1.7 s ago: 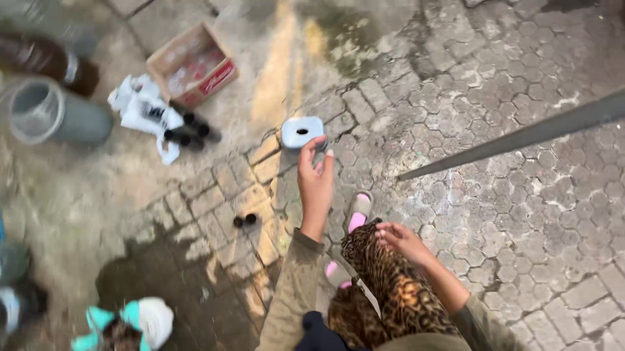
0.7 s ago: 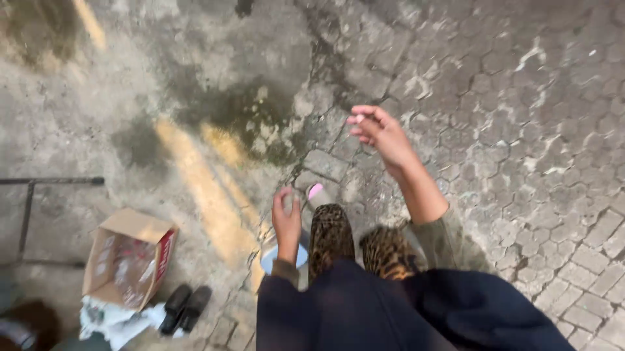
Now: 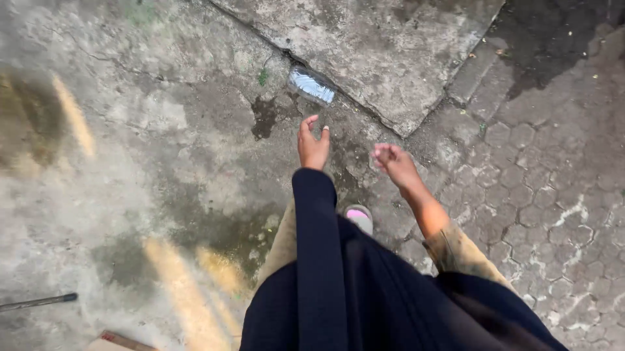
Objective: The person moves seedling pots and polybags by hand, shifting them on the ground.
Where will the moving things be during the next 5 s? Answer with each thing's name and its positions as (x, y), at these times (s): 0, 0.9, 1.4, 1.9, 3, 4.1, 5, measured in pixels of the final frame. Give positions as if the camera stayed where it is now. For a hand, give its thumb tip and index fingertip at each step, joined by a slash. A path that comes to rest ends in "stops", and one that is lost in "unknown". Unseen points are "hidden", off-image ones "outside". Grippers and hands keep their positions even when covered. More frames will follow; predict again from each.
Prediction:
clear plastic bottle: (311, 86) (301, 70) (223, 99) (134, 240) outside outside hidden
left hand: (326, 126)/(316, 115) (299, 83)/(284, 86) (218, 122)/(219, 127) (165, 259)/(179, 242) outside outside outside
right hand: (377, 151)/(375, 146) (330, 79)/(329, 81) (275, 108)/(280, 105) (181, 216)/(185, 206) outside outside outside

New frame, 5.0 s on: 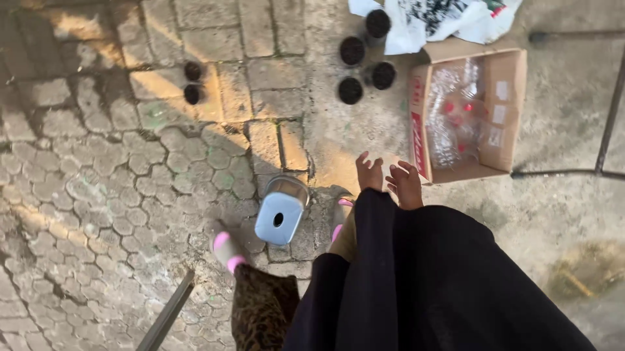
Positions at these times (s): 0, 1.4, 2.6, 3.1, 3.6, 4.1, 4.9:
soil-filled plastic cup: (193, 95) (192, 96) (77, 146) outside outside outside outside
soil-filled plastic cup: (193, 71) (192, 73) (132, 99) outside outside outside outside
left hand: (382, 159)/(368, 152) (206, 96)/(179, 95) (86, 145)/(50, 139) outside outside outside outside
right hand: (393, 166)/(398, 161) (208, 86)/(180, 59) (132, 109)/(104, 76) outside outside outside outside

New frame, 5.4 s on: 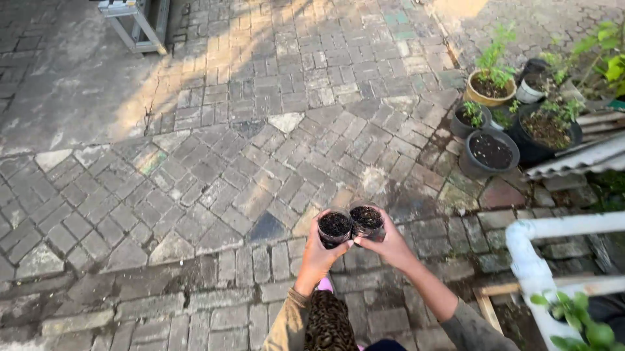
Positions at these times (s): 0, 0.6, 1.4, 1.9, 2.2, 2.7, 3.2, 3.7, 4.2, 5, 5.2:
soil-filled plastic cup: (334, 229) (335, 57) outside outside outside outside outside outside outside outside outside
soil-filled plastic cup: (367, 222) (355, 50) outside outside outside outside outside outside outside outside outside
left hand: (352, 242)/(331, 211) (343, 66)/(333, 52) outside outside outside outside outside outside outside outside outside
right hand: (358, 239)/(367, 207) (348, 71)/(362, 57) outside outside outside outside outside outside outside outside outside

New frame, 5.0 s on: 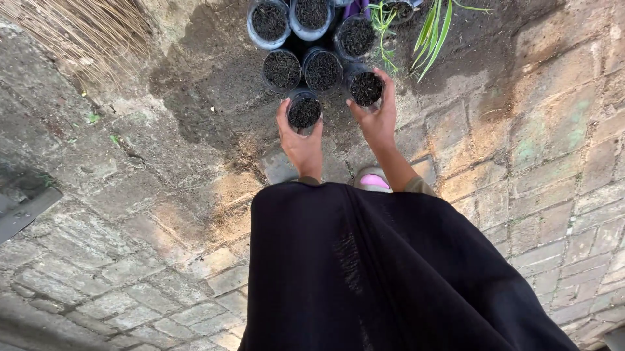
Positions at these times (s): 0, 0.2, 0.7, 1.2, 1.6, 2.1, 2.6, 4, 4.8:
left hand: (323, 117)/(287, 98) (322, 113)/(285, 95) (325, 109)/(276, 95) (276, 142)/(226, 137) outside (452, 48)/(453, 32) outside outside outside
right hand: (346, 103)/(375, 69) (344, 99)/(372, 64) (338, 98)/(368, 56) (367, 118)/(393, 89) (543, 11)/(536, 13) outside outside outside outside

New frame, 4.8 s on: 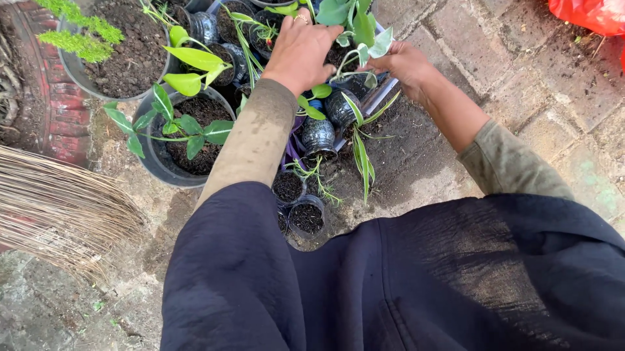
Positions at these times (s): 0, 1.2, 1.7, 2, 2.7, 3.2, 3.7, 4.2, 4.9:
bottle pot with white-edged leaves: (359, 76) (359, 76) (359, 76) (359, 76) (359, 76) (357, 64) (343, 60) (350, 71) (350, 71)
left hand: (331, 71)/(339, 25) (339, 68)/(342, 8) (340, 81)/(338, 21) (342, 84)/(338, 20) (348, 74)/(333, 3) (345, 80)/(332, 0) (323, 113)/(320, 110) (345, 133)/(346, 118) (335, 108)/(339, 96)
right hand: (368, 66)/(362, 58) (367, 55)/(364, 48) (353, 38)/outside (352, 44)/outside (353, 32)/outside (357, 88)/(358, 35) (345, 92)/(350, 40) (375, 105)/(371, 88) (374, 106)/(360, 95)

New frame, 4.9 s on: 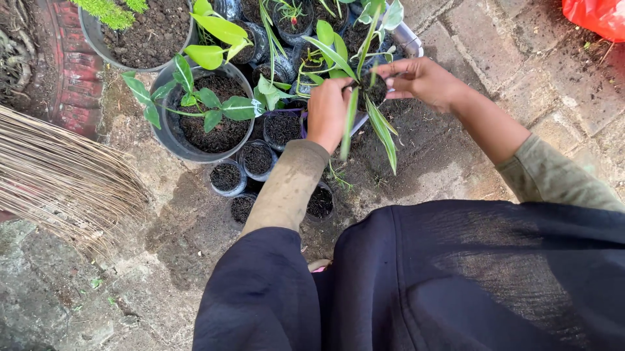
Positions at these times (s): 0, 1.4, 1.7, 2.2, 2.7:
bottle pot with long striped leaves: (361, 93) (363, 92) (363, 86) (346, 81) (340, 84)
left hand: (348, 88)/(353, 78) (348, 79)/(347, 73) (350, 85)/(349, 74) (324, 81)/(324, 76) (325, 88)/(330, 89)
right hand: (387, 90)/(373, 79) (391, 90)/(382, 76) (389, 91)/(381, 76) (373, 73)/(381, 41) (364, 73)/(365, 25)

